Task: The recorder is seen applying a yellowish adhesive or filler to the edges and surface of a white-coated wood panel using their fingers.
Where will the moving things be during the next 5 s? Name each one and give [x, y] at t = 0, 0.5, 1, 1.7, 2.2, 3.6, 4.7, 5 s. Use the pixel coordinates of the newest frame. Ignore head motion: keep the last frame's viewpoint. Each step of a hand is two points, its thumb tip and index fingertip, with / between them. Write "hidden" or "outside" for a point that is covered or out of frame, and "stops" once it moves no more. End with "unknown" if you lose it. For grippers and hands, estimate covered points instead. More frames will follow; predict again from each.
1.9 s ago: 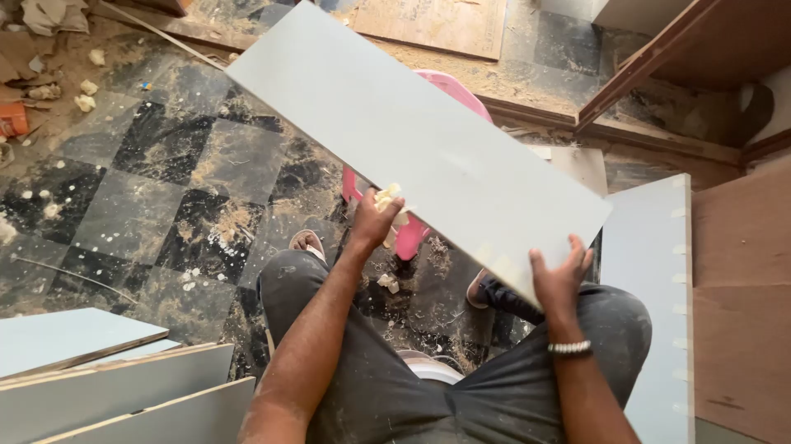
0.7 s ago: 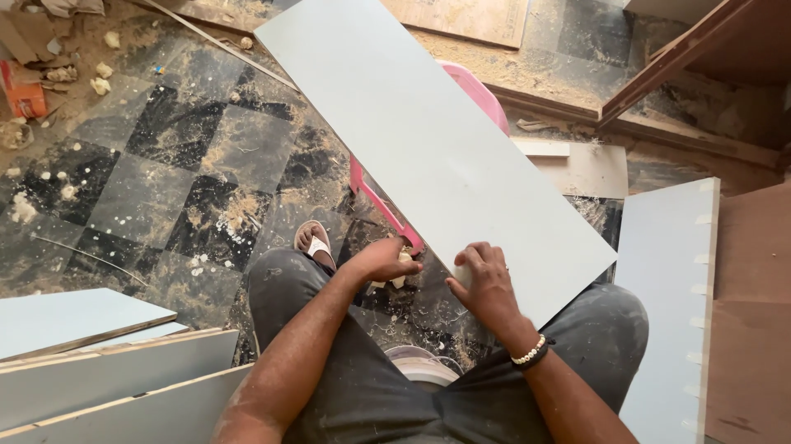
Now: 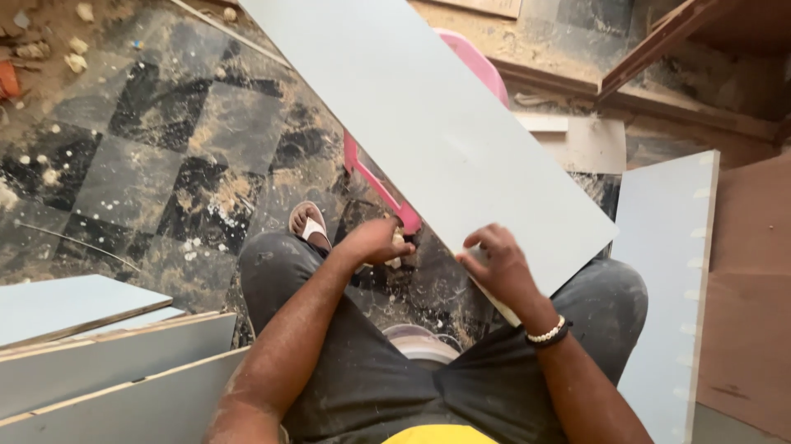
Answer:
white-coated wood panel: [428, 121] [433, 118] [430, 118] [429, 119] [427, 120] [426, 133] stops
crumpled wad of yellowish masking tape: [397, 247] [397, 245] [396, 245] [396, 248] [397, 248] [399, 246] [426, 257] [424, 255]
left hand: [410, 250]/[396, 230] [412, 251]/[398, 230] [411, 251]/[397, 231] [411, 253]/[399, 231] [410, 253]/[399, 231] [411, 256]/[398, 233] [439, 246]/[434, 255] [439, 248]/[434, 255]
right hand: [459, 261]/[468, 251] [452, 264]/[465, 241] [452, 259]/[466, 241] [452, 258]/[470, 258] [469, 242]/[473, 244] [475, 252]/[425, 261] [444, 267]/[429, 277] [444, 263]/[430, 267]

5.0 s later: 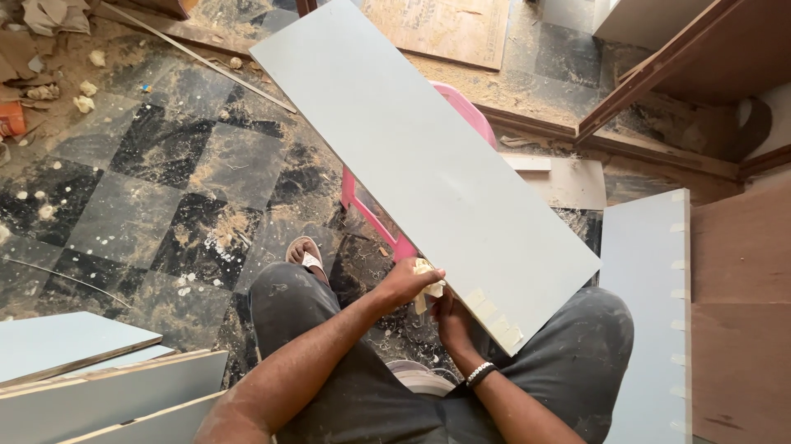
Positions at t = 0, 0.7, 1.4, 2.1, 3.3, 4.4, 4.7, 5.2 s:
white-coated wood panel: [426, 170] [432, 175] [430, 169] [421, 159] [404, 138] [408, 137] [407, 138] [404, 132]
crumpled wad of yellowish masking tape: [428, 281] [420, 280] [404, 278] [378, 221] [395, 272] [395, 271] [404, 289] [406, 298]
left hand: [442, 274]/[437, 281] [441, 277]/[434, 280] [412, 284]/[410, 274] [400, 218]/[379, 219] [411, 275]/[396, 252] [408, 276]/[394, 253] [429, 281]/[427, 275] [428, 266]/[425, 286]
right hand: [446, 289]/[433, 293] [392, 343]/[400, 350] [394, 311]/[392, 314] [384, 331]/[381, 322] [433, 279]/[441, 253] [447, 256]/[452, 258] [445, 262]/[448, 264] [426, 284]/[426, 287]

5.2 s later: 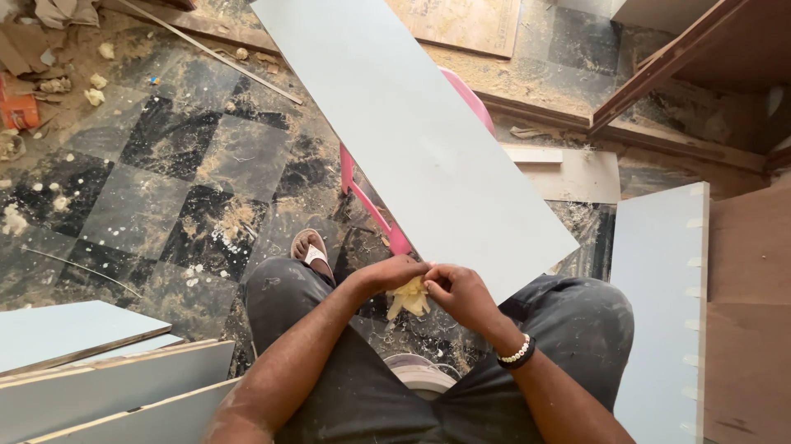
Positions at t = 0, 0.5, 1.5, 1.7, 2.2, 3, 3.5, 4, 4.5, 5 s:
crumpled wad of yellowish masking tape: [408, 296] [403, 294] [406, 285] [406, 284] [406, 283] [365, 230] [376, 247] [378, 280] [385, 282] [379, 292]
left hand: [432, 264]/[428, 284] [431, 275]/[422, 288] [416, 280]/[416, 280] [418, 278]/[420, 278] [410, 283]/[383, 289] [358, 244]/[363, 219] [375, 228]/[372, 248] [396, 257]/[385, 270] [400, 269]/[396, 265] [416, 281]/[411, 269]
right hand: [428, 284]/[428, 286] [429, 279]/[428, 282] [447, 326]/[451, 349] [444, 321]/[432, 348] [448, 308]/[438, 338] [444, 278]/[442, 272] [427, 298]/[434, 265] [422, 308]/[434, 266] [425, 303]/[435, 261] [423, 292]/[430, 264]

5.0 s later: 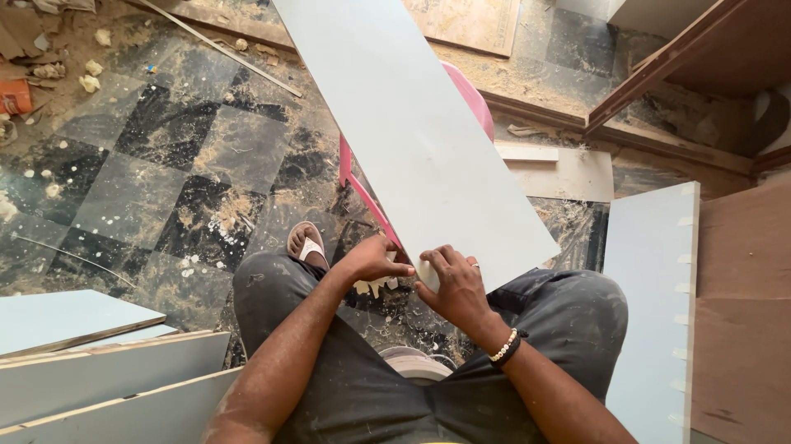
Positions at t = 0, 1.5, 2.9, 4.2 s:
white-coated wood panel: [404, 115] [403, 116] [413, 128] [407, 134]
crumpled wad of yellowish masking tape: [374, 285] [377, 283] [374, 295] [396, 280]
left hand: [411, 274]/[406, 262] [413, 271]/[408, 259] [420, 261]/[396, 288] [394, 274]/[390, 273]
right hand: [418, 285]/[425, 257] [431, 262]/[436, 262] [402, 292]/[400, 289] [443, 301]/[430, 334]

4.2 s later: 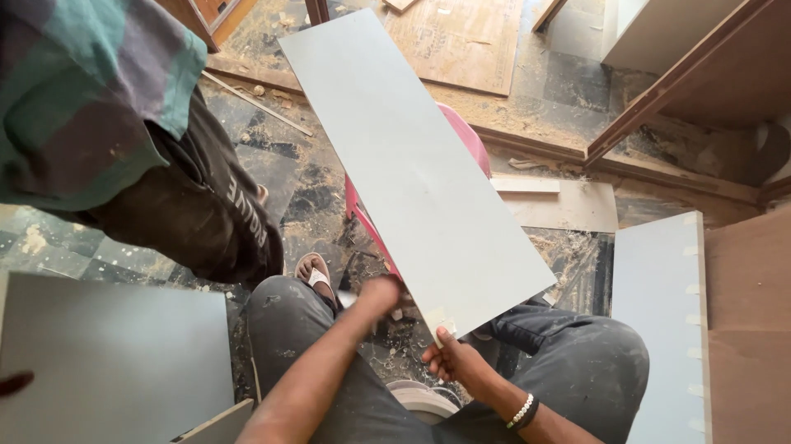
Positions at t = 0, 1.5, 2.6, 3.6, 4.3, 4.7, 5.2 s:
white-coated wood panel: [414, 165] [417, 155] [416, 164] [424, 167] [427, 155] [419, 142] [431, 146]
crumpled wad of yellowish masking tape: [398, 306] [391, 327] [386, 340] [415, 320] [384, 264] [382, 263] [399, 313]
left hand: [396, 300]/[393, 299] [425, 308]/[424, 314] [433, 324]/[419, 334] [423, 327]/[419, 315] [391, 264]/[388, 250] [384, 233]/[390, 248] [435, 298]/[414, 301]
right hand: [442, 329]/[429, 362] [440, 321]/[449, 317] [398, 368]/[400, 374] [441, 331]/[419, 349] [433, 306]/[408, 334] [418, 350]/[415, 347] [449, 305]/[449, 289]

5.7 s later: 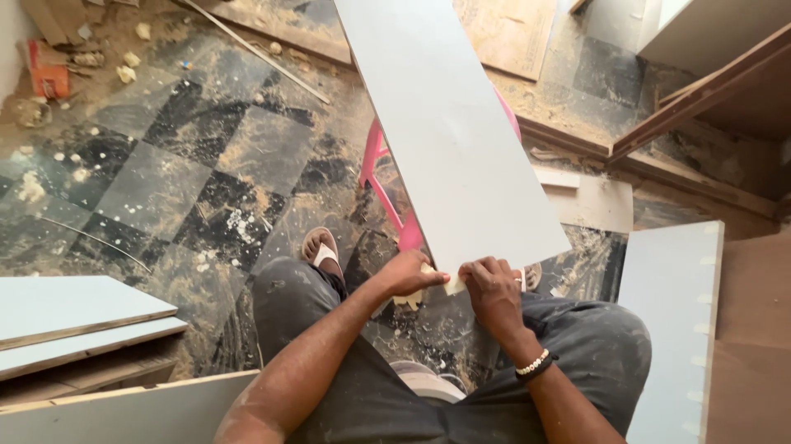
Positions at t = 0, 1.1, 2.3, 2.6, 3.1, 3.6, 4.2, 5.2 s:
white-coated wood panel: [447, 117] [437, 126] [440, 125] [440, 125] [440, 125] [440, 125] [436, 125] [433, 153]
crumpled wad of yellowish masking tape: [412, 292] [412, 307] [391, 237] [473, 295] [468, 312] [473, 306] [511, 261] [491, 205]
left hand: [447, 279]/[435, 273] [444, 295]/[432, 303] [388, 217]/[391, 210] [487, 302]/[484, 258] [481, 339]/[493, 278] [458, 272]/[452, 242] [436, 235]/[433, 236] [437, 253]/[432, 258]
right hand: [464, 274]/[462, 272] [428, 347]/[431, 333] [444, 298]/[440, 322] [501, 294]/[448, 277] [472, 293]/[458, 287] [489, 278]/[458, 278] [491, 264]/[507, 246] [485, 208]/[479, 188]

